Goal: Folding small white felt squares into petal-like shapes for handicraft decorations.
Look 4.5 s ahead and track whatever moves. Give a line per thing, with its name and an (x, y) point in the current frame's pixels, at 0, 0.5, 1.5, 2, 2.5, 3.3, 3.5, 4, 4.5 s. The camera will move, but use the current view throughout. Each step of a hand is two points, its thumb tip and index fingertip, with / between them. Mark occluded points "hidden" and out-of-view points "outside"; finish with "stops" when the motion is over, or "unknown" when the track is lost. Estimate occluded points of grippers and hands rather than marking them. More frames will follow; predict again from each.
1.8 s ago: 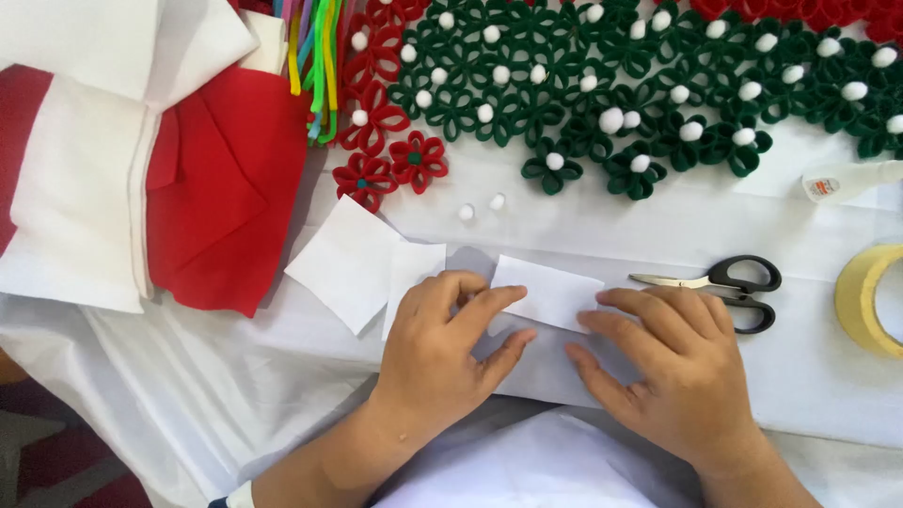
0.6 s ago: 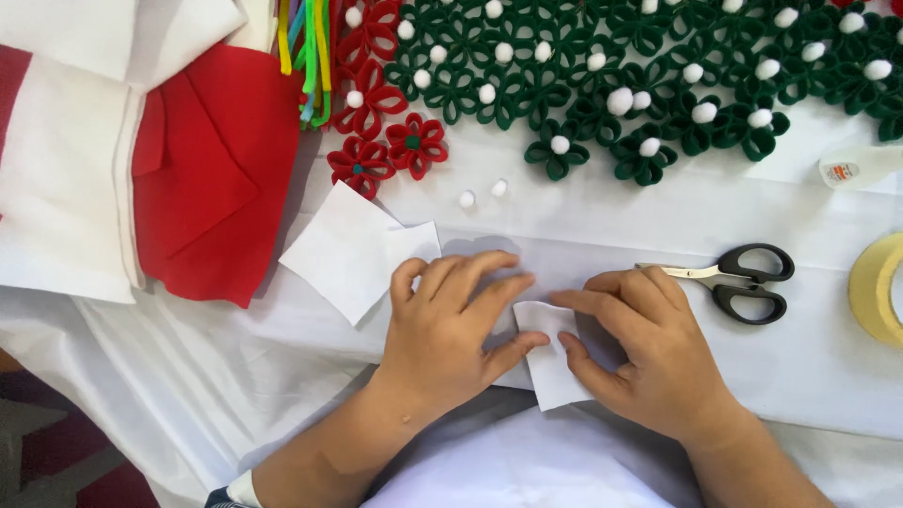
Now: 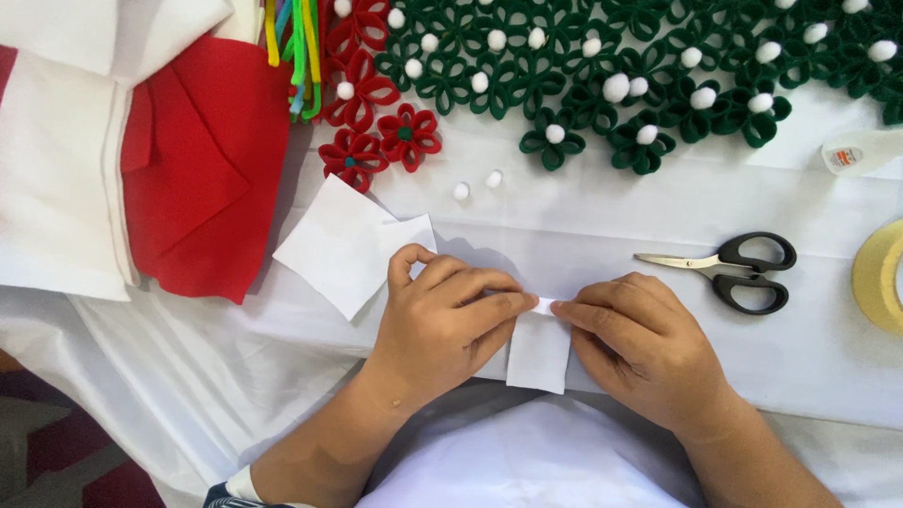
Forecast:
small white felt rectangle: (539, 347) (548, 350) (559, 340) (578, 354) (544, 348) (610, 366) (764, 256) (792, 137) (794, 109)
left hand: (520, 302)/(531, 300) (554, 340)/(543, 285) (550, 361)/(525, 313) (570, 383)/(524, 287) (548, 361)/(505, 359) (560, 358)/(514, 325) (559, 341)/(531, 318) (578, 348)/(542, 324) (490, 359)/(493, 381)
right hand: (569, 324)/(560, 312) (553, 336)/(567, 290) (575, 386)/(578, 356) (601, 358)/(607, 346) (564, 378)/(551, 336) (604, 362)/(606, 340) (716, 256)/(730, 225) (766, 139)/(796, 97) (764, 116)/(794, 62)

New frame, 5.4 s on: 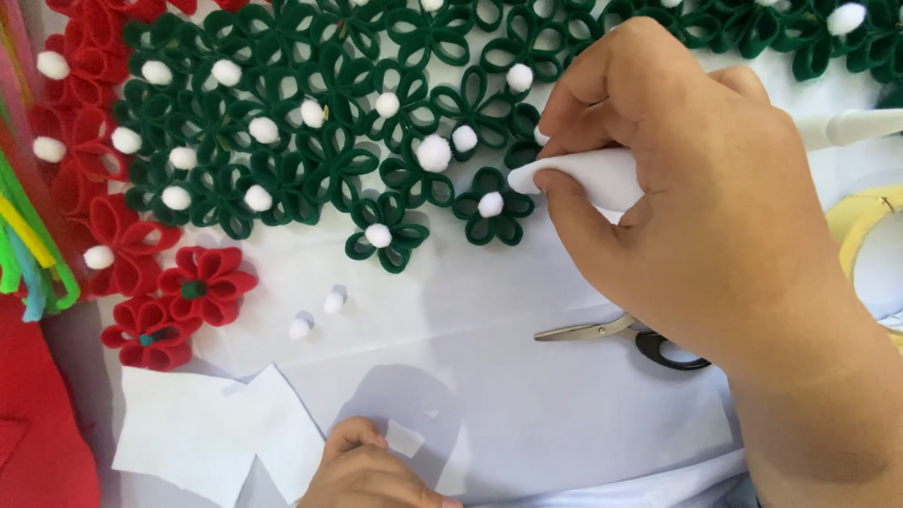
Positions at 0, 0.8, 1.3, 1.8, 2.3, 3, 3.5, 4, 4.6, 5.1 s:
small white felt rectangle: (587, 176) (526, 300) (508, 362) (492, 263) (471, 300) (444, 348) (505, 372) (494, 396) (479, 392) (480, 394)
left hand: (403, 483)/(421, 484) (534, 363)/(501, 261) (479, 359)/(436, 230) (454, 339)/(413, 218) (376, 285)/(407, 247) (397, 335)/(383, 273) (428, 347)/(439, 319) (430, 400)/(418, 313) (451, 380)/(408, 282) (435, 341)/(436, 340)
right hand: (569, 182)/(577, 121) (552, 309)/(595, 257) (547, 283)/(581, 220) (524, 260)/(535, 154) (552, 280)/(516, 285) (507, 361)/(476, 337) (543, 278)/(524, 255) (542, 320)/(518, 328) (566, 355)/(519, 346) (523, 329)/(560, 309)

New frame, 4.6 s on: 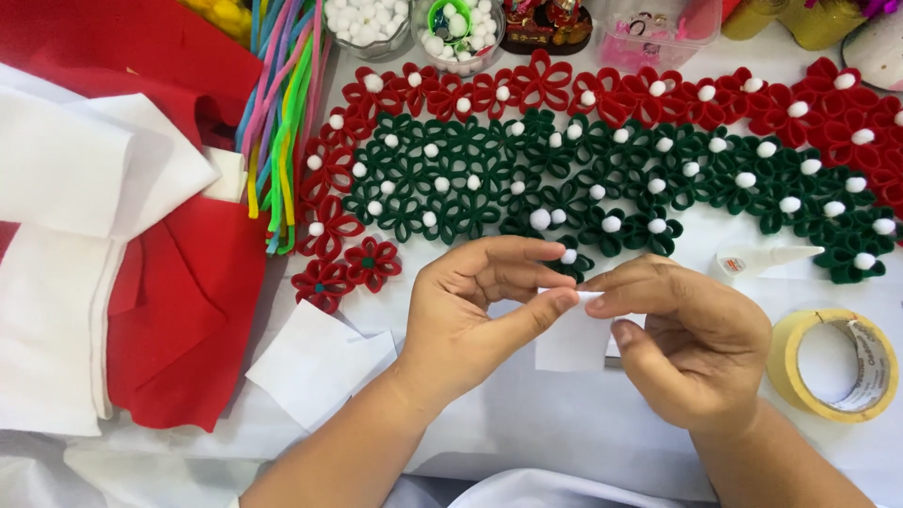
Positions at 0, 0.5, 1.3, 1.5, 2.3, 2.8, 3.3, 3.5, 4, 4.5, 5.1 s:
small white felt rectangle: (573, 332) (573, 332) (581, 294) (582, 291) (584, 242) (588, 246) (600, 273) (602, 272) (589, 248) (580, 241) (578, 266)
left hand: (565, 310)/(555, 254) (558, 292)/(570, 278) (566, 306)/(571, 275) (565, 298)/(571, 281) (541, 276)/(564, 275) (580, 300)/(566, 276) (572, 314)/(538, 271) (568, 316)/(548, 279) (566, 324)/(567, 285) (555, 289)/(567, 254) (561, 283)/(566, 271)
right hand: (626, 333)/(601, 313) (601, 312)/(630, 295) (592, 318)/(602, 287) (591, 311)/(599, 289) (592, 306)/(607, 283) (594, 310)/(603, 269) (599, 308)/(643, 266) (603, 308)/(652, 268) (601, 312)/(608, 284) (597, 294)/(609, 267) (595, 285)/(602, 279)

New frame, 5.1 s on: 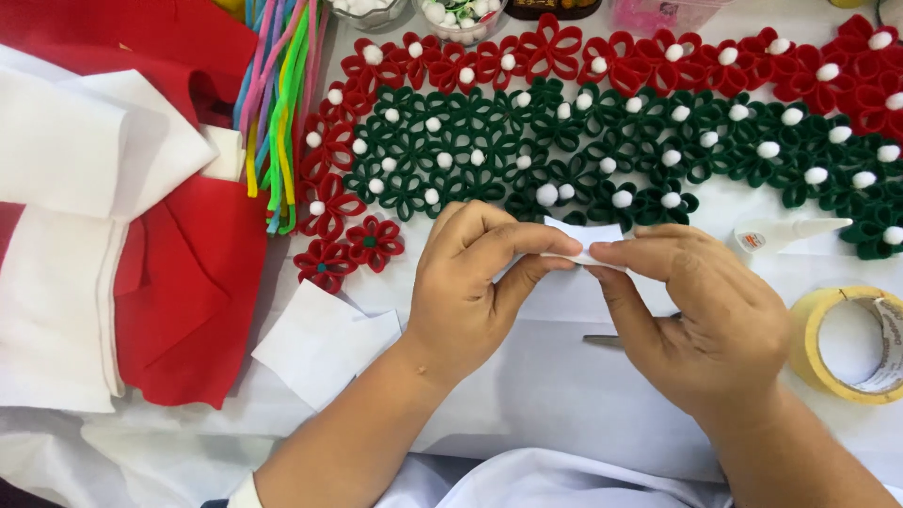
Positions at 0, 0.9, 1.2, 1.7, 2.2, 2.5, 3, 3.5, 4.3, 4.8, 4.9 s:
small white felt rectangle: (584, 240) (600, 232) (587, 239) (597, 276) (585, 280) (590, 262) (590, 253) (592, 264) (582, 250) (594, 274) (598, 280)
left hand: (566, 257)/(571, 244) (574, 283)/(557, 260) (549, 267)/(550, 221) (536, 271)/(556, 260) (563, 286)/(563, 264) (557, 273)/(570, 243) (579, 287)/(578, 230) (570, 279)/(573, 247) (544, 259)/(568, 245) (570, 299)/(568, 277) (575, 303)/(574, 278)
right hand: (602, 260)/(609, 253) (610, 275)/(646, 272) (616, 273)/(621, 238) (643, 277)/(623, 255) (612, 290)/(613, 272) (614, 288)/(618, 242) (611, 281)/(620, 250) (605, 300)/(619, 252) (609, 273)/(600, 252) (618, 300)/(612, 276) (637, 315)/(615, 277)

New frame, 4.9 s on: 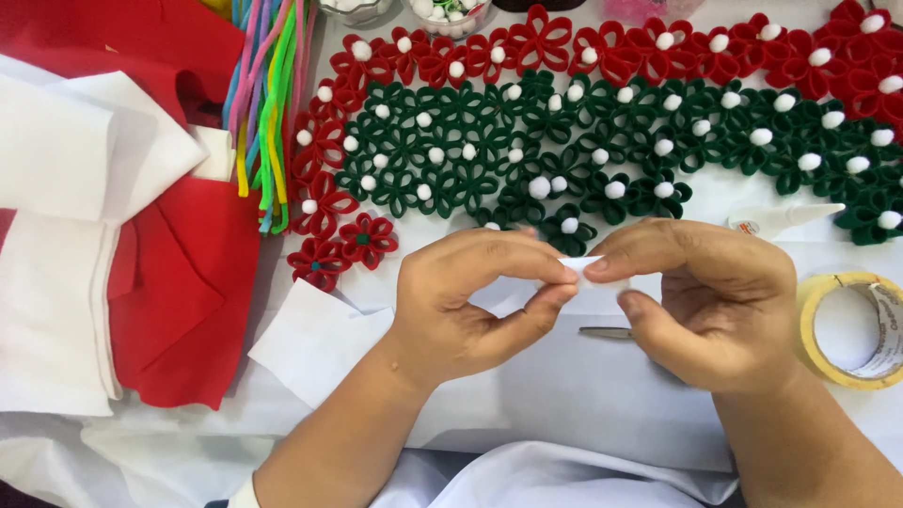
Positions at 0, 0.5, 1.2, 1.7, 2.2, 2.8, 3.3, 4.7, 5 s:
small white felt rectangle: (590, 275) (567, 284) (570, 294) (578, 299) (570, 259) (585, 262) (580, 308) (571, 295) (572, 296)
left hand: (566, 300)/(563, 275) (575, 301)/(562, 270) (574, 303)/(557, 289) (566, 300)/(540, 292) (556, 274)/(539, 224) (559, 280)/(557, 237) (538, 275)/(555, 257) (567, 280)/(564, 257) (550, 266)/(565, 258)
right hand: (631, 310)/(607, 272) (587, 303)/(591, 266) (578, 299)/(575, 263) (591, 315)/(596, 294) (593, 299)/(604, 276) (615, 267)/(605, 245) (631, 293)/(612, 257) (599, 289)/(610, 243) (622, 277)/(608, 261)

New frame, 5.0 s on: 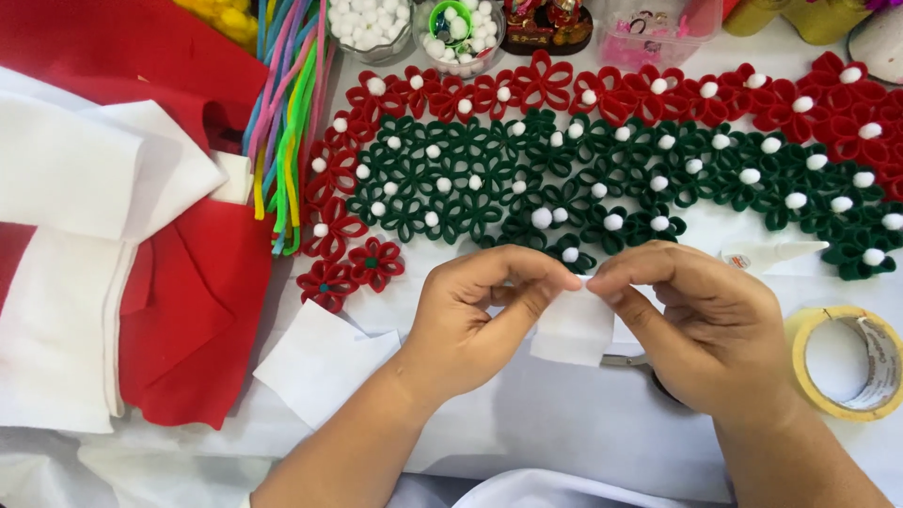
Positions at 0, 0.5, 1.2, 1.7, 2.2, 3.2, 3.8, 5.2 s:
small white felt rectangle: (574, 322) (578, 297) (585, 294) (584, 291) (574, 285) (582, 254) (585, 262) (608, 289)
left hand: (553, 292)/(568, 285) (562, 324)/(565, 287) (567, 309)/(561, 287) (567, 309)/(565, 290) (557, 289)/(569, 272) (560, 302)/(559, 273) stops
right hand: (621, 305)/(607, 290) (605, 331)/(612, 288) (596, 319)/(597, 278) (601, 304)/(605, 294) (603, 304)/(607, 273) (605, 300)/(613, 268) (617, 298)/(613, 286) (599, 317)/(614, 283)

